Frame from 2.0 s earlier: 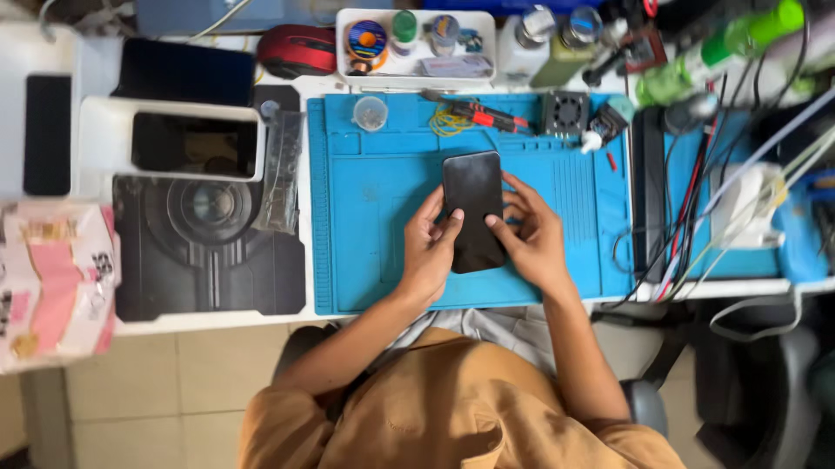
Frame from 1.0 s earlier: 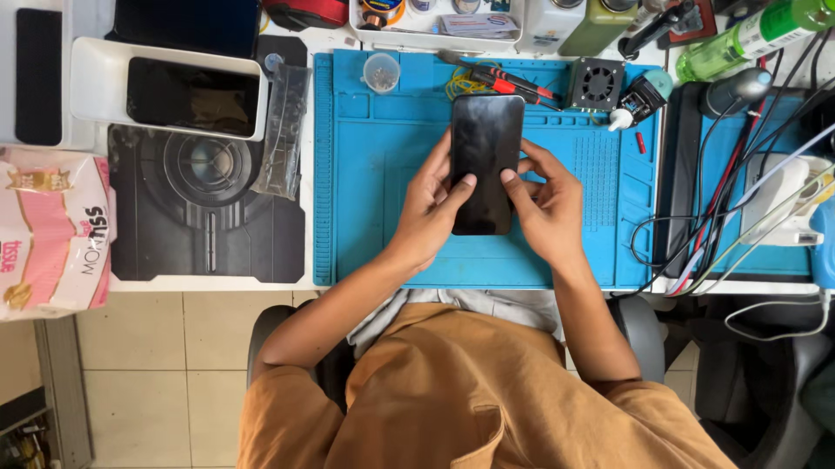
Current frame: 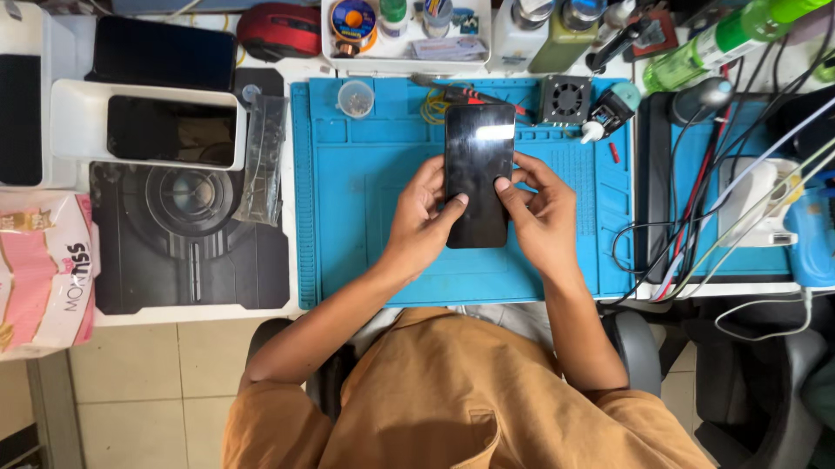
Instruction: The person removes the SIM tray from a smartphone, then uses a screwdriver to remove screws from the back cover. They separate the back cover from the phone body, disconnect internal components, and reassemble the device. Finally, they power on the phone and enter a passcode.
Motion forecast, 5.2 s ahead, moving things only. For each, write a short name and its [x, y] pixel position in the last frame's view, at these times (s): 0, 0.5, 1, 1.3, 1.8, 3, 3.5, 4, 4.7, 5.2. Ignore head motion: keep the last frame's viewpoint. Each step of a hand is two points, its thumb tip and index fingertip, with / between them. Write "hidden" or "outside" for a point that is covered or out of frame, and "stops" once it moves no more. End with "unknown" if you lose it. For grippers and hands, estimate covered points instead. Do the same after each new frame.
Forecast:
black smartphone: [478, 176] [494, 163] [474, 170] [477, 181] [471, 187] [506, 159] [488, 186] [483, 184] [490, 163] [471, 195]
left hand: [467, 197]/[464, 154] [483, 199]/[476, 146] [467, 190]/[433, 127] [469, 192]/[444, 130] [465, 194]/[457, 140] [495, 220]/[497, 165] [465, 194]/[460, 173] [471, 198]/[448, 142] [450, 178]/[465, 168] [440, 175]/[455, 154]
right hand: [499, 184]/[503, 153] [520, 174]/[493, 150] [511, 184]/[479, 170] [494, 200]/[482, 173] [470, 217]/[479, 172] [493, 191]/[482, 161] [473, 193]/[474, 179] [487, 188]/[491, 160] [525, 173]/[492, 169] [508, 183]/[496, 173]

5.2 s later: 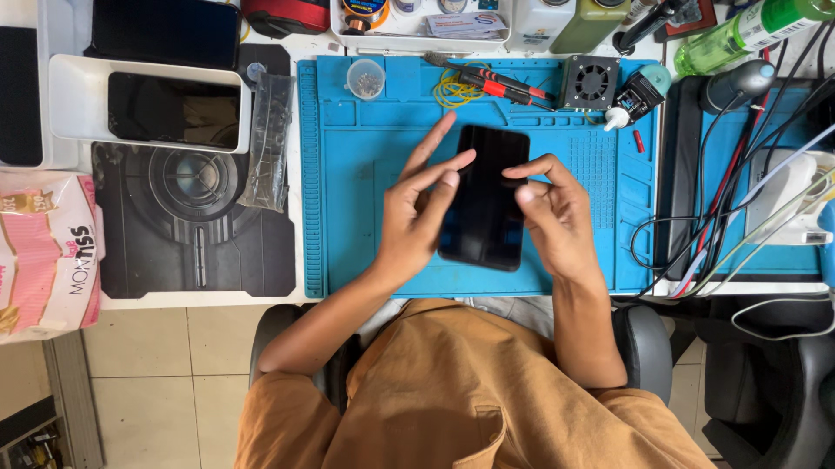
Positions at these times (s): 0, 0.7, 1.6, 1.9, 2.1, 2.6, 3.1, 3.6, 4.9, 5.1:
black smartphone: [485, 197] [502, 180] [480, 180] [498, 168] [492, 183] [489, 195] [459, 195] [482, 212] [488, 218] [491, 215]
left hand: [454, 175]/[470, 153] [480, 199]/[487, 161] [463, 185]/[473, 162] [470, 191]/[458, 146] [474, 195]/[483, 159] [475, 202]/[491, 172] [454, 193]/[466, 175] [479, 206]/[493, 192] [487, 213]/[498, 197] [491, 211]/[499, 194]
right hand: [524, 185]/[512, 174] [518, 167]/[497, 144] [504, 189]/[510, 143] [512, 202]/[532, 152] [496, 212]/[515, 162] [498, 218]/[502, 177] [788, 231]/[785, 235] [801, 238]/[791, 233] [766, 261]/[756, 261] [747, 261]/[746, 263]

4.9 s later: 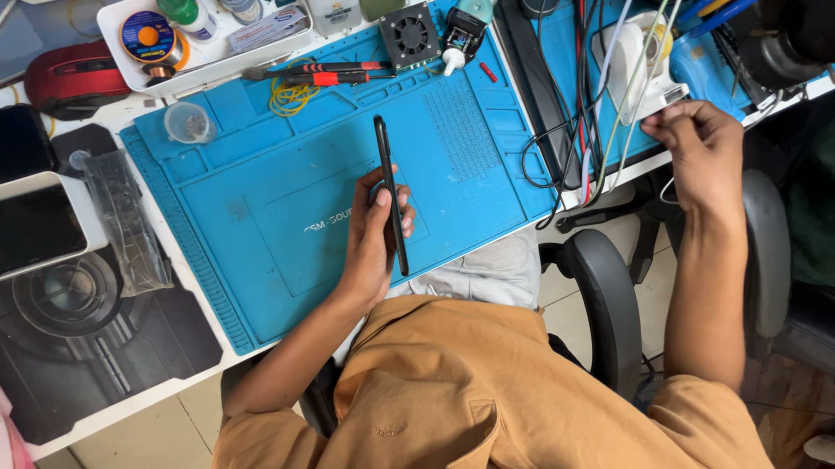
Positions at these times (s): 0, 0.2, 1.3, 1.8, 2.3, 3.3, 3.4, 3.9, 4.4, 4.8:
black smartphone: [391, 195] [392, 191] [345, 183] [351, 183] [350, 184] [348, 183] [350, 183] [352, 181] [356, 179] [375, 184]
left hand: [385, 191]/[394, 171] [386, 188]/[393, 169] [357, 195]/[335, 165] [365, 193]/[341, 166] [366, 195]/[340, 166] [365, 194]/[341, 167] [367, 193]/[341, 167] [374, 195]/[341, 167] [379, 193]/[357, 169] [373, 197]/[365, 168]
right hand: [671, 111]/[663, 115] [656, 119]/[657, 122] [368, 182]/[366, 177] [368, 177]/[368, 171] [368, 175]/[369, 171] [366, 172]/[367, 170] [370, 173]/[371, 170] [367, 172]/[383, 146] [367, 203]/[353, 167] [381, 201]/[354, 136]

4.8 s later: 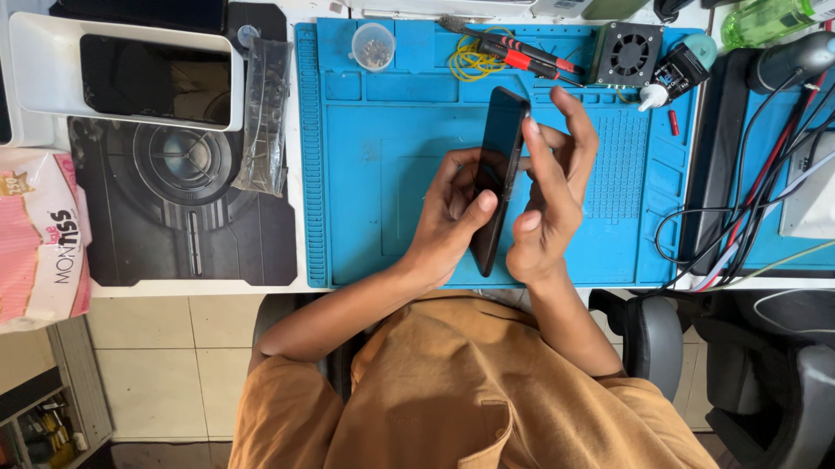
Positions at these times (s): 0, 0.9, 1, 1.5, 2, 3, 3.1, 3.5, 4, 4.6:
black smartphone: [500, 180] [486, 191] [490, 193] [491, 194] [503, 207] [501, 194] [494, 195] [496, 205] [484, 203] [486, 201]
left hand: [495, 194]/[494, 157] [481, 180]/[500, 177] [480, 180]/[504, 183] [463, 169]/[525, 190] [485, 189]/[529, 202] [491, 209]/[490, 181] [487, 209]/[491, 185] [486, 215]/[491, 197] [481, 215]/[486, 195] [481, 212]/[485, 191]
right hand: [529, 218]/[522, 129] [481, 228]/[494, 152] [492, 224]/[507, 140] [473, 241]/[476, 189] [508, 225]/[521, 158] [534, 200]/[543, 177] [531, 208]/[539, 185] [655, 103]/[678, 76] [635, 90]/[654, 11] [625, 95]/[635, 17]

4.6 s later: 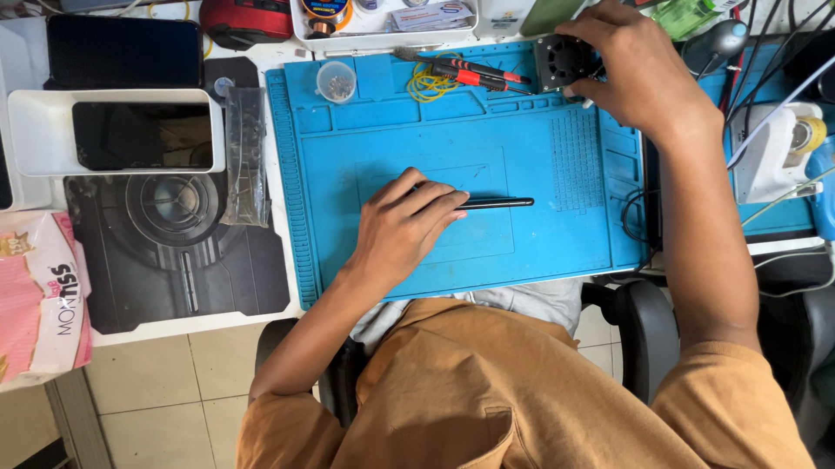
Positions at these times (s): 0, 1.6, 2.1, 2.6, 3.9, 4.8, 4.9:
thin black brush with red-tipped handle: [459, 64] [605, 34] hidden hidden hidden hidden hidden
right hand: [574, 95]/[567, 29] [598, 68]/[611, 53] unknown

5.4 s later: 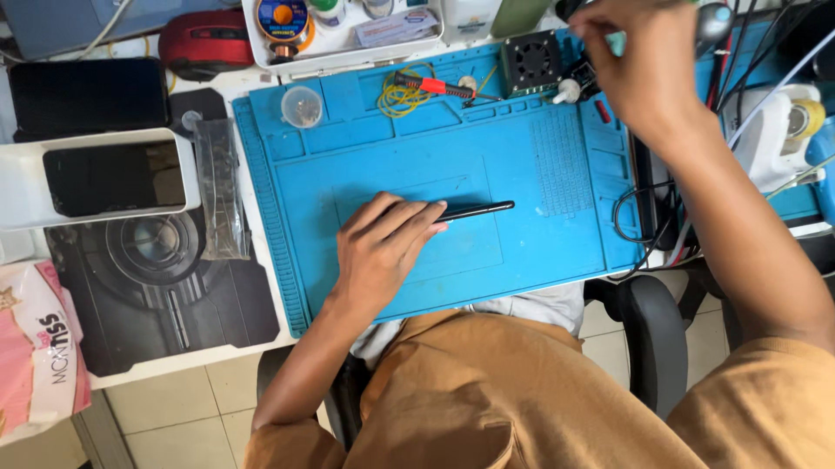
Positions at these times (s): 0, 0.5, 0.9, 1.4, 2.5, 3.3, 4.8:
black smartphone: [447, 215] [447, 213] [445, 212] [447, 209] [410, 171] [361, 167] [371, 173]
left hand: [444, 228]/[439, 205] [443, 228]/[439, 203] [441, 227]/[437, 204] [430, 223]/[433, 198] [417, 195]/[407, 156] [360, 183]/[355, 149] [371, 204]/[343, 158]
right hand: [600, 27]/[586, 25] [591, 27]/[581, 24] [577, 31]/[571, 25] [522, 186]/[510, 162] [459, 228]/[455, 226] [487, 196]/[489, 197] [455, 176]/[447, 160]

